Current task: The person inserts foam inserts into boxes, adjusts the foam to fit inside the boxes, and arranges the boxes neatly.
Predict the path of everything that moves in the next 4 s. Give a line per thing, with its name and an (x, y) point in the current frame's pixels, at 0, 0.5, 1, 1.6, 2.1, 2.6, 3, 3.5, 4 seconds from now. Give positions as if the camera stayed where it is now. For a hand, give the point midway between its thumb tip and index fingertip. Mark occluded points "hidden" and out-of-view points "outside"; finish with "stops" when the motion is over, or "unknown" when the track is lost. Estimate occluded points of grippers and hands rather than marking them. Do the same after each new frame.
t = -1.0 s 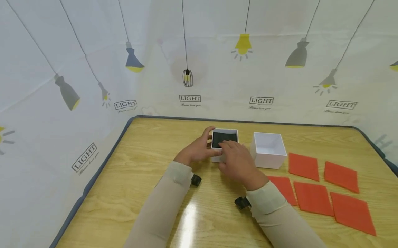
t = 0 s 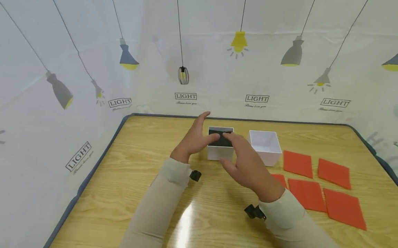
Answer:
red foam square: (280, 180) (280, 180) (280, 180) (280, 180) (280, 180) (280, 180) (280, 180) (272, 185) (273, 185)
left hand: (215, 123) (243, 119) (263, 126) (264, 134) (261, 137) stops
right hand: (223, 145) (258, 151) (280, 153) (282, 160) (279, 169) (277, 175) (275, 181) (273, 185) (274, 184)

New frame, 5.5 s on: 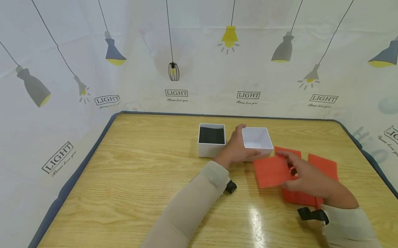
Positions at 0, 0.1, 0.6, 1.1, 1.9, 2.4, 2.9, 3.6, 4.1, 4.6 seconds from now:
red foam square: (272, 172) (274, 170) (275, 162) (273, 152) (261, 136) (258, 137) (258, 137) (257, 137) stops
right hand: (273, 164) (274, 163) (278, 158) (275, 148) (264, 131) (263, 130) (261, 130) (261, 131) (256, 147) (254, 150)

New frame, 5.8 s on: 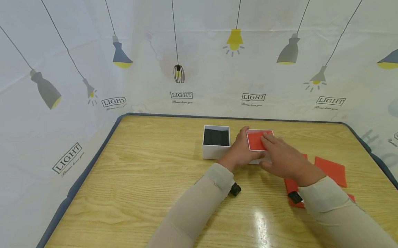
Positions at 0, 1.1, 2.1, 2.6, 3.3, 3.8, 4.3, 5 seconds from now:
right hand: (258, 148) (258, 152) (258, 149) (258, 148) (273, 151) (289, 163) (307, 175) (308, 190)

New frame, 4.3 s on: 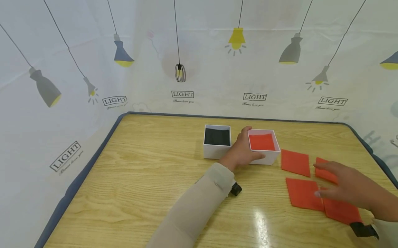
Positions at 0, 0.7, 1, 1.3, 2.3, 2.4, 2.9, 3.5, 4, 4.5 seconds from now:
red foam square: (304, 194) (304, 194) (303, 194) (303, 194) (304, 189) (304, 188) (306, 183) (307, 171) (303, 161) (297, 151)
right hand: (308, 176) (309, 190) (307, 191) (307, 192) (307, 184) (307, 184) (306, 179) (309, 167) (305, 160) (300, 152)

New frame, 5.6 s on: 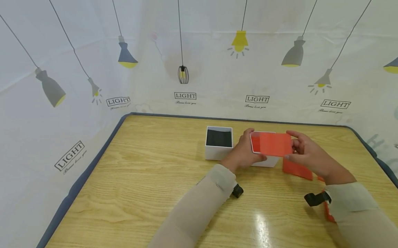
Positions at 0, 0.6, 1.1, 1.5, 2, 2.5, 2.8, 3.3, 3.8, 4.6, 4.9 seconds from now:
red foam square: (275, 144) (268, 142) (266, 142) stops
right hand: (282, 141) (274, 138) (270, 138) (270, 138) (271, 137) (264, 155) (262, 156) (257, 153) (255, 153) (258, 153) (259, 152)

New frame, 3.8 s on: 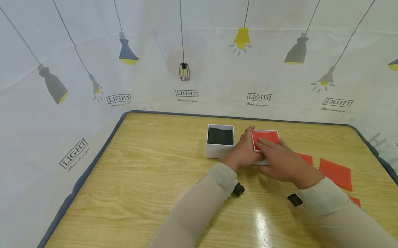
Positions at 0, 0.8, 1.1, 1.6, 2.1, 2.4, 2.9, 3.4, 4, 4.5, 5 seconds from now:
right hand: (256, 151) (259, 152) (260, 150) (267, 145) (279, 142) (287, 141) (297, 143) (303, 151) (301, 159) (300, 164) (301, 164)

